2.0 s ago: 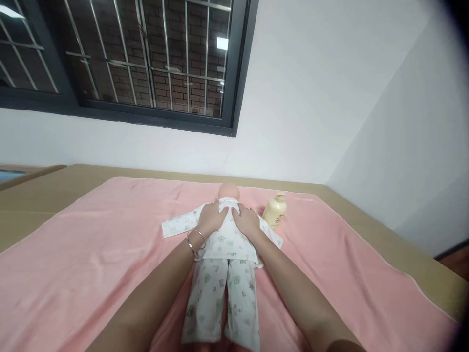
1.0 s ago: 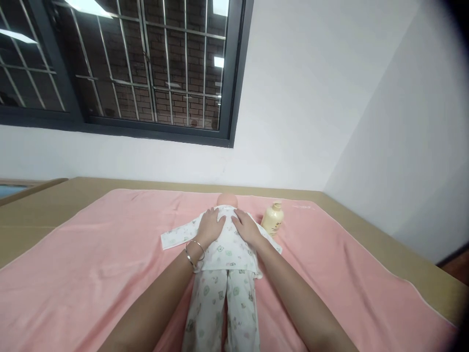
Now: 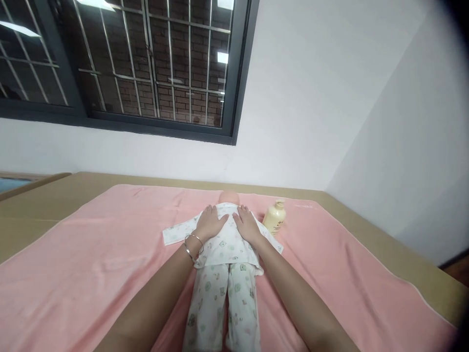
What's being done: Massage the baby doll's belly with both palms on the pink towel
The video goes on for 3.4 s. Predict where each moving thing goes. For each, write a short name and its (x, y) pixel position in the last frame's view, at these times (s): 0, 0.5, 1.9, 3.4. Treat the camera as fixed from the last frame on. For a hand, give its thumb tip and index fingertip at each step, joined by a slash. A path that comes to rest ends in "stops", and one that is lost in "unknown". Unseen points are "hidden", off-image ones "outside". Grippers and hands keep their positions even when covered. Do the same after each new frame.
left hand: (227, 215)/(215, 207) (229, 219)/(235, 214) (221, 208)/(223, 206) (252, 193)/(271, 198)
right hand: (235, 213)/(237, 207) (230, 224)/(222, 212) (227, 220)/(228, 204) (265, 204)/(273, 197)

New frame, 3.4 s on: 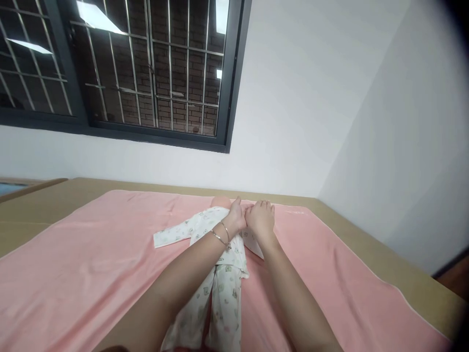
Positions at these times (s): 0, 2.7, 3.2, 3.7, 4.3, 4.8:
left hand: (241, 197)/(259, 202) (210, 298)/(208, 214) (254, 261)/(239, 210) (211, 203)/(216, 202) (206, 211)/(213, 210) (207, 212)/(214, 212)

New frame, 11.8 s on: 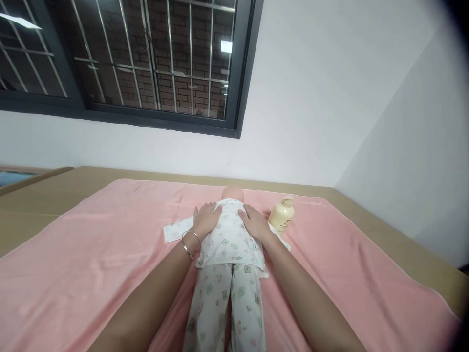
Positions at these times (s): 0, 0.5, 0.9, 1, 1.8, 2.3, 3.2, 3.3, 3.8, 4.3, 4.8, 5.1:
left hand: (220, 206)/(218, 204) (231, 209)/(231, 203) (230, 209)/(223, 201) (230, 209)/(221, 202) (229, 210)/(220, 202) (230, 212)/(226, 204) (225, 209)/(221, 206) (228, 212)/(226, 206) (232, 214)/(225, 203) stops

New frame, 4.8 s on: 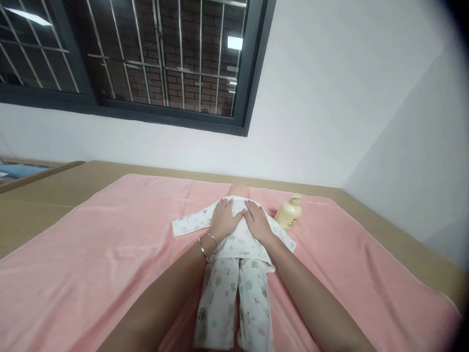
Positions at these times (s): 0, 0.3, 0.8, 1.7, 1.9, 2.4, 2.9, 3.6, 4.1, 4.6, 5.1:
left hand: (240, 212)/(232, 201) (240, 212)/(232, 201) (240, 212)/(233, 201) (238, 211)/(234, 201) (238, 211)/(241, 210) (237, 208)/(228, 200) (237, 209)/(228, 199) (238, 211)/(230, 200) (230, 206)/(231, 200) stops
right hand: (245, 209)/(244, 202) (245, 210)/(244, 202) (244, 210)/(244, 202) (244, 212)/(241, 207) (246, 215)/(238, 214) (249, 207)/(250, 202) (245, 208)/(247, 201) (244, 208)/(247, 201) (237, 214)/(235, 201) (241, 211)/(240, 200) (244, 209)/(242, 203)

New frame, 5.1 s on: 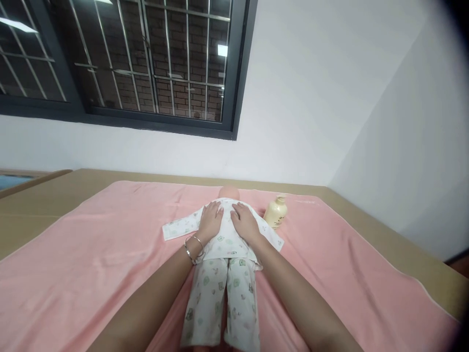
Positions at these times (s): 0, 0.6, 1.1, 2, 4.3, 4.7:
left hand: (221, 208)/(222, 203) (249, 197)/(255, 198) (259, 192)/(274, 198) (216, 187)/(244, 185) (249, 222)/(254, 203) (235, 196)/(247, 195)
right hand: (233, 211)/(232, 205) (282, 188)/(280, 182) (277, 197)/(271, 194) (213, 254)/(217, 213) (256, 227)/(255, 199) (254, 221)/(244, 205)

